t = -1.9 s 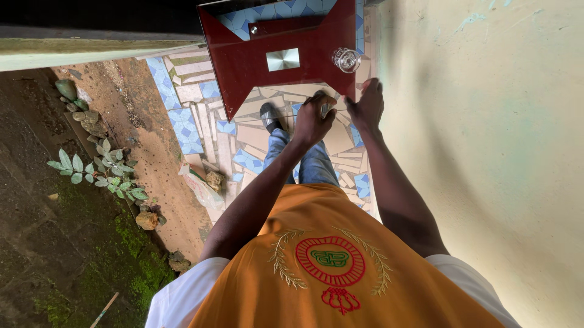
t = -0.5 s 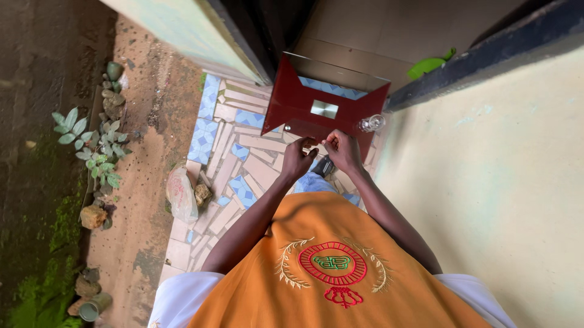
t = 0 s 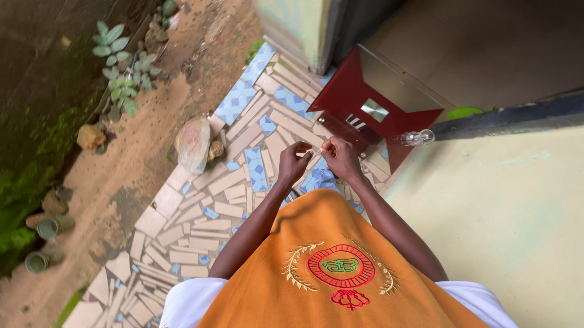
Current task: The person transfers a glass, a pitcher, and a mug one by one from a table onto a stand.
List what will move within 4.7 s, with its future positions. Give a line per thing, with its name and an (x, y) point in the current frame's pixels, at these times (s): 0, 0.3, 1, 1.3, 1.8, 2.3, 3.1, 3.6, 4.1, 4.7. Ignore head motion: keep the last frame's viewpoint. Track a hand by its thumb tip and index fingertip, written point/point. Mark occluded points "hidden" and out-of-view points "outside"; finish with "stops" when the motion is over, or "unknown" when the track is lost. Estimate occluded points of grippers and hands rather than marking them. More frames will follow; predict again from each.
left hand: (310, 152)/(310, 146) (273, 171)/(272, 166) (227, 181)/(224, 179) (228, 180)/(225, 179) (215, 221)/(212, 219) (195, 288)/(194, 287) outside outside outside outside
right hand: (320, 150)/(327, 151) (281, 168)/(288, 167) (227, 181)/(232, 176) (229, 175)/(233, 170) (209, 220)/(211, 212) (194, 283)/(194, 275) outside outside outside outside

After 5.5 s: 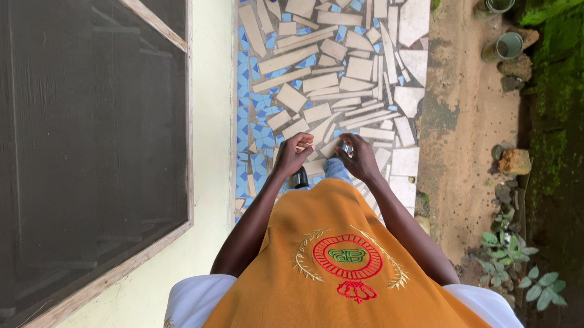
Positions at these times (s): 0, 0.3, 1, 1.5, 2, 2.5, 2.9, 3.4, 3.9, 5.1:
left hand: (314, 147)/(313, 138) (339, 117)/(336, 110) (393, 91)/(393, 80) (401, 76)/(408, 29) (385, 59)/(379, 45) outside outside outside outside outside
right hand: (336, 149)/(341, 135) (360, 121)/(364, 108) (397, 81)/(396, 79) (385, 45)/(380, 33) (359, 1)/outside outside outside outside outside outside

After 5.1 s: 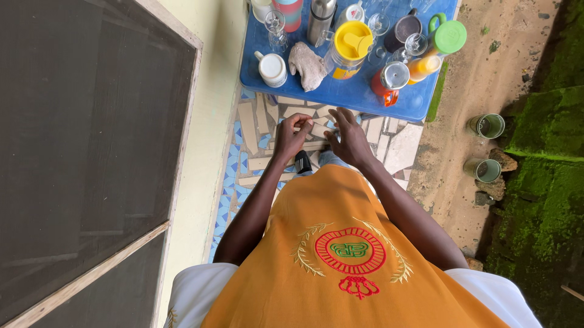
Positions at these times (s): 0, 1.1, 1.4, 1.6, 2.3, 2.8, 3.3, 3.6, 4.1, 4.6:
clear pitcher with yellow lid: (349, 50) (341, 63) (341, 66) (341, 67) (348, 68) (353, 70) (345, 84) (319, 110) (290, 176) (277, 250)
left hand: (311, 122)/(311, 119) (323, 60)/(311, 47) (320, 60)/(313, 47) (322, 57)/(317, 48) (326, 56)/(323, 56) (337, 78)/(333, 75) (336, 94)/(334, 93) (313, 129)/(310, 130) (293, 210)/(293, 201) (291, 281)/(297, 274)
right hand: (327, 135)/(331, 110) (366, 53)/(370, 44) (366, 51)/(368, 43) (368, 50)/(368, 41) (376, 45)/(370, 41) (380, 41)/(378, 44) (367, 51)/(366, 54) (333, 83)/(333, 86) (303, 172)/(292, 166) (278, 254)/(265, 254)

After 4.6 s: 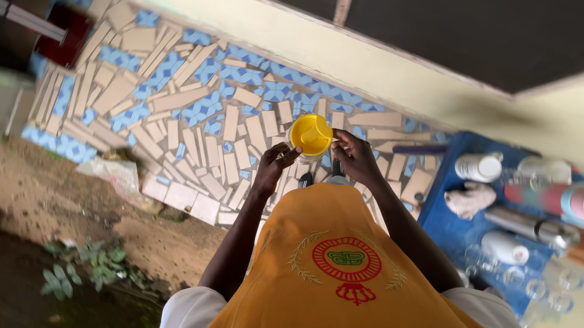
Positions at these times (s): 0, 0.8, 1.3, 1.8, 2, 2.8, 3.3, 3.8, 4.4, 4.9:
clear pitcher with yellow lid: (310, 138) (301, 120) (263, 113) (209, 121) (196, 123) (165, 63) (156, 45) (112, 43) (74, 64) (49, 55)
left hand: (299, 151)/(294, 157) (291, 132)/(293, 144) (249, 125)/(245, 135) (203, 135)/(208, 142) (191, 140)/(196, 147) (161, 73)/(170, 91) (154, 59)/(161, 76) (107, 56)/(119, 69) (77, 79)/(89, 93) (55, 68)/(67, 87)
right hand: (333, 144)/(330, 129) (319, 114)/(313, 107) (278, 111)/(277, 102) (221, 119)/(214, 102) (206, 120)/(197, 104) (174, 57)/(158, 44) (164, 39)/(149, 28) (114, 39)/(105, 28) (71, 58)/(63, 49) (44, 46)/(39, 42)

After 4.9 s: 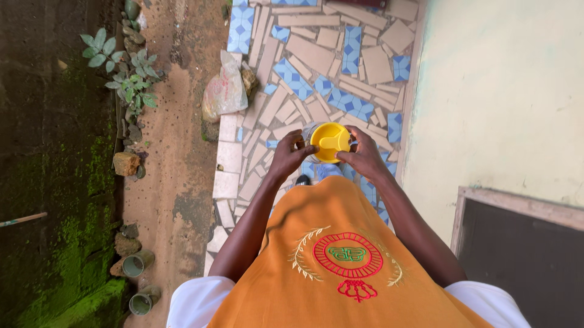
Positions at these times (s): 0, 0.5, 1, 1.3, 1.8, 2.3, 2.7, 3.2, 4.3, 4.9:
clear pitcher with yellow lid: (328, 141) (364, 99) (377, 82) (375, 59) (350, 12) outside outside outside outside outside
left hand: (317, 148)/(301, 151) (350, 107)/(334, 112) (364, 92)/(347, 96) (362, 64)/(348, 71) (335, 18)/(319, 22) outside/(307, 1) outside outside outside outside
right hand: (336, 154)/(340, 129) (371, 110)/(375, 87) (387, 95)/(391, 72) (380, 71)/(389, 49) (355, 27)/(370, 1) (338, 7)/outside outside outside outside outside

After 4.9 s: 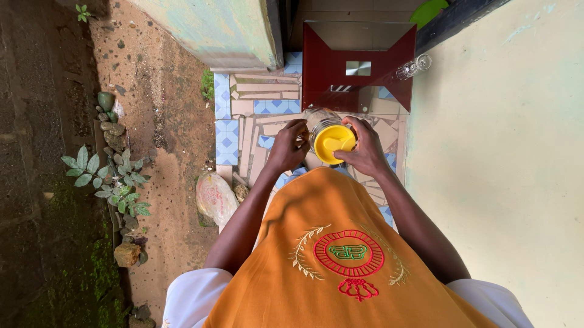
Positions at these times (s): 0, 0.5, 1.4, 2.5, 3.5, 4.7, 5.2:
clear pitcher with yellow lid: (330, 138) (347, 110) (382, 72) (341, 34) (333, 20) (327, 19) (327, 20)
left hand: (307, 142)/(310, 129) (321, 111)/(321, 99) (357, 66)/(348, 62) (325, 32)/(320, 30) (320, 27)/(317, 13) (316, 36)/(311, 24) (328, 57)/(327, 54)
right hand: (337, 155)/(344, 125) (350, 127)/(359, 94) (380, 92)/(397, 63) (338, 49)/(353, 36) (328, 29)/(340, 22) (323, 28)/(339, 27) (329, 54)/(340, 52)

